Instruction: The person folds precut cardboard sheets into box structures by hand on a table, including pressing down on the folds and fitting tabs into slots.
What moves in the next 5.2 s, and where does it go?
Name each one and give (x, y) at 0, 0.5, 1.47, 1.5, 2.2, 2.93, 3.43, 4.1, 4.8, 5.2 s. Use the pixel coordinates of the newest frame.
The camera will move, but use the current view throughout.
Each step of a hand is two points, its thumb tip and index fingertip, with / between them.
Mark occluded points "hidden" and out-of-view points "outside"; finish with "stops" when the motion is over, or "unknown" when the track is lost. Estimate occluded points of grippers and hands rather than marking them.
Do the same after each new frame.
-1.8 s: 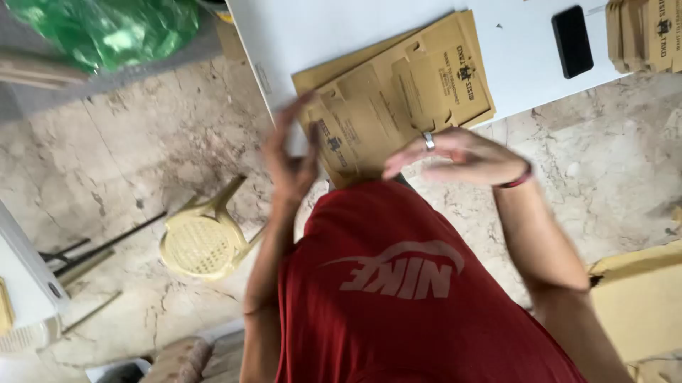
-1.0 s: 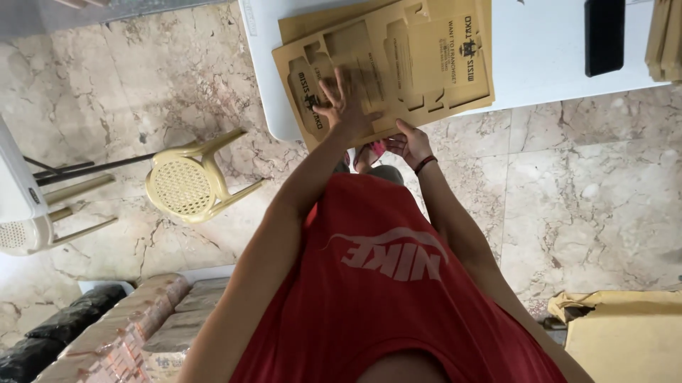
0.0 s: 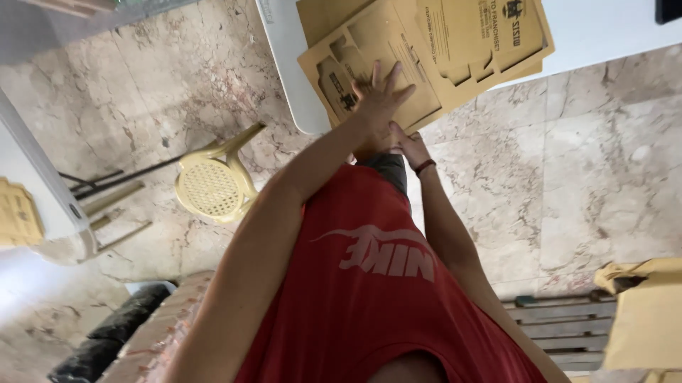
cardboard frame with cut-out windows: (424, 55) (431, 52) (429, 55) (427, 56) (425, 60) (428, 62) (426, 75) (420, 42) (429, 55) (445, 35)
precut cardboard box blanks: (368, 94) (367, 91) (366, 82) (365, 82) (364, 89) (363, 95) (360, 105) (382, 71) stops
left hand: (381, 126)/(416, 87) (376, 121)/(416, 86) (375, 110)/(405, 120) (377, 105)/(400, 119) (383, 125)/(394, 63) (372, 104)/(398, 67) (389, 105)/(392, 68) (383, 104)/(383, 86) (356, 139)/(356, 103) (361, 92)/(365, 67)
right hand: (390, 124)/(391, 141) (390, 129)/(384, 146) (388, 124)/(383, 144) (388, 124)/(383, 142) (403, 113)/(395, 133) (399, 113)/(394, 131) (405, 122)/(393, 136) (464, 83)/(478, 67) (530, 89)/(527, 71) (541, 83)/(553, 60)

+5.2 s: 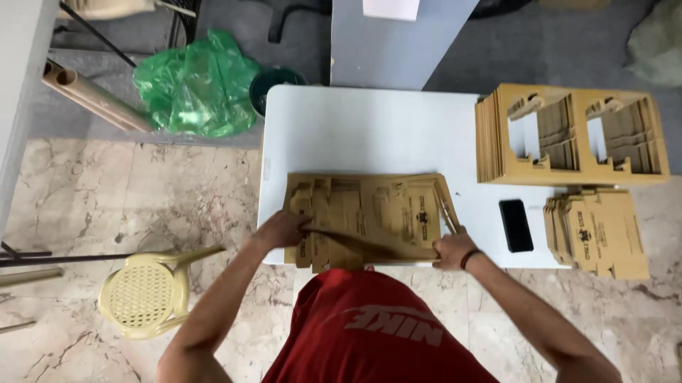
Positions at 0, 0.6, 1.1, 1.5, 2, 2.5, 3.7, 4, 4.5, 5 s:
cardboard frame with cut-out windows: (371, 221) (389, 177) (409, 132) (368, 209) (369, 204) (371, 208) (680, 131) (672, 125) (663, 117) (660, 127)
left hand: (305, 240)/(313, 225) (309, 181)/(320, 168) (310, 138)/(329, 130) (305, 270)/(314, 255) (300, 216)/(284, 204) (294, 204)/(291, 201) (536, 104)/(532, 105) (524, 108)/(523, 111) (523, 200)/(535, 151) (515, 203)/(543, 158)
right hand: (434, 271)/(443, 258) (459, 184)/(472, 185) (492, 145)/(501, 147) (431, 270)/(433, 265) (435, 234)/(447, 226) (448, 231)/(455, 231) outside (669, 154)/outside (640, 188)/(639, 164) (650, 191)/(649, 163)

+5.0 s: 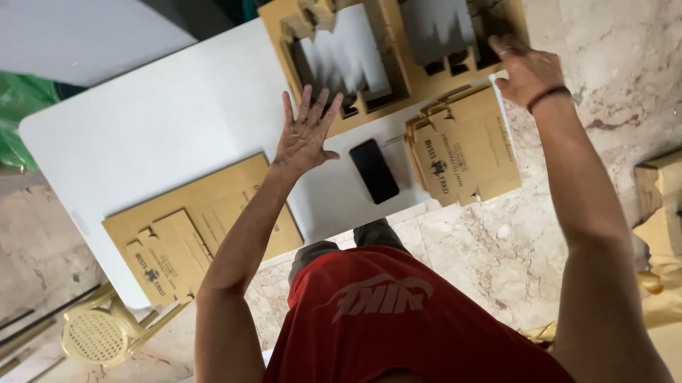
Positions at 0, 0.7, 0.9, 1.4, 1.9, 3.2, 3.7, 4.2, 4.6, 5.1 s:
cardboard frame with cut-out windows: (403, 45) hidden hidden hidden (379, 101) (379, 101) (379, 101) (379, 101) hidden hidden
precut cardboard box blanks: (168, 259) (177, 254) (177, 251) (200, 272) (373, 218) (456, 173) stops
printed precut cardboard sheets: (205, 221) (205, 221) (205, 221) (205, 221) (205, 221) (215, 223) (221, 217) (233, 216) stops
left hand: (339, 159)/(340, 98) (176, 272)/(156, 270) (162, 275)/(150, 267) (163, 312)/(156, 296) (342, 253)/(332, 226) (192, 278)/(168, 274) (163, 268)/(160, 264) (156, 210)/(145, 201) (140, 216)/(142, 207) (141, 214)/(144, 207)
right hand: (497, 79)/(491, 37) (219, 265)/(229, 239) (217, 253)/(230, 232) (243, 247)/(251, 241) (415, 211)/(419, 199) (319, 235)/(321, 228) (314, 215)/(329, 215) (315, 213)/(331, 211) stops

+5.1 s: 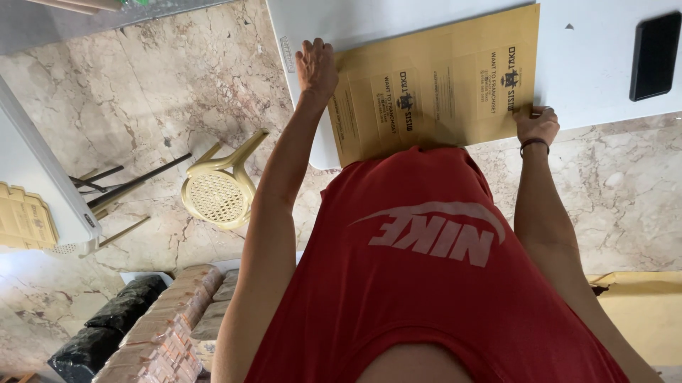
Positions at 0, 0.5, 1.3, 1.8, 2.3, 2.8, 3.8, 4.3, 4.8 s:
printed precut cardboard sheets: (432, 87) (430, 87) (422, 91) (429, 103) (430, 110) (432, 118) (435, 117) (439, 117) (430, 117)
left hand: (321, 65)/(327, 57) (340, 66)/(331, 55) (342, 136)/(343, 132) (370, 183)/(366, 175) (354, 177)/(335, 168) (523, 113)/(474, 78) (477, 117)/(480, 77) (476, 119)/(484, 78) (468, 123)/(479, 80)
right hand: (522, 103)/(530, 110) (518, 103)/(528, 110) (510, 109)/(524, 110) (526, 121)/(529, 127) (517, 141)/(511, 142) (513, 138)/(529, 154) (519, 139)/(534, 146) (513, 142)/(541, 144) (507, 144)/(517, 146)

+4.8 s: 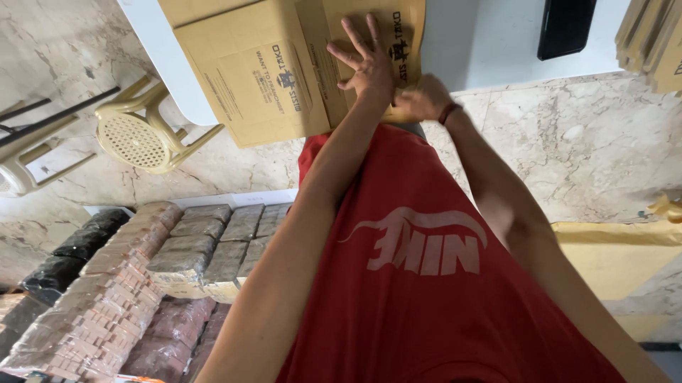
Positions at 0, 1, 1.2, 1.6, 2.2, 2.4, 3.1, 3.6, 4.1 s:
left hand: (361, 73)/(370, 18) (363, 77)/(400, 33) (385, 71)/(408, 35) (390, 75)/(391, 37) (339, 58)/(348, 21) (304, 58)/(298, 13) (307, 66)/(354, 23) (309, 71)/(358, 31) (374, 85)/(390, 32)
right hand: (401, 102)/(409, 106) (383, 22)/(411, 45) outside/(406, 1) (364, 6)/(372, 36) (406, 69)/(414, 76) (424, 94)/(416, 94) (304, 113)/(309, 89) (295, 111)/(291, 118) (367, 98)/(370, 114)

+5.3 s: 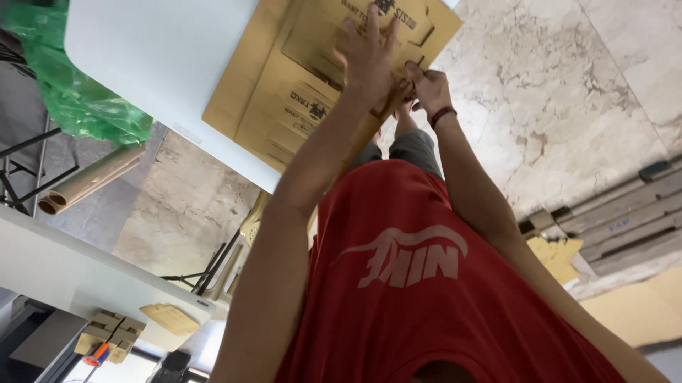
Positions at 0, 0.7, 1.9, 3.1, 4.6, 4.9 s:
printed precut cardboard sheets: (346, 69) (342, 67) (343, 72) (348, 83) (337, 60) (326, 91)
left hand: (377, 62)/(396, 18) (374, 50)/(398, 3) (370, 59)/(385, 5) unknown
right hand: (407, 64)/(408, 85) (407, 69)/(400, 82) (406, 63)/(410, 87) (406, 115)/(402, 106) (328, 162)/(332, 156) (334, 166)/(335, 162)

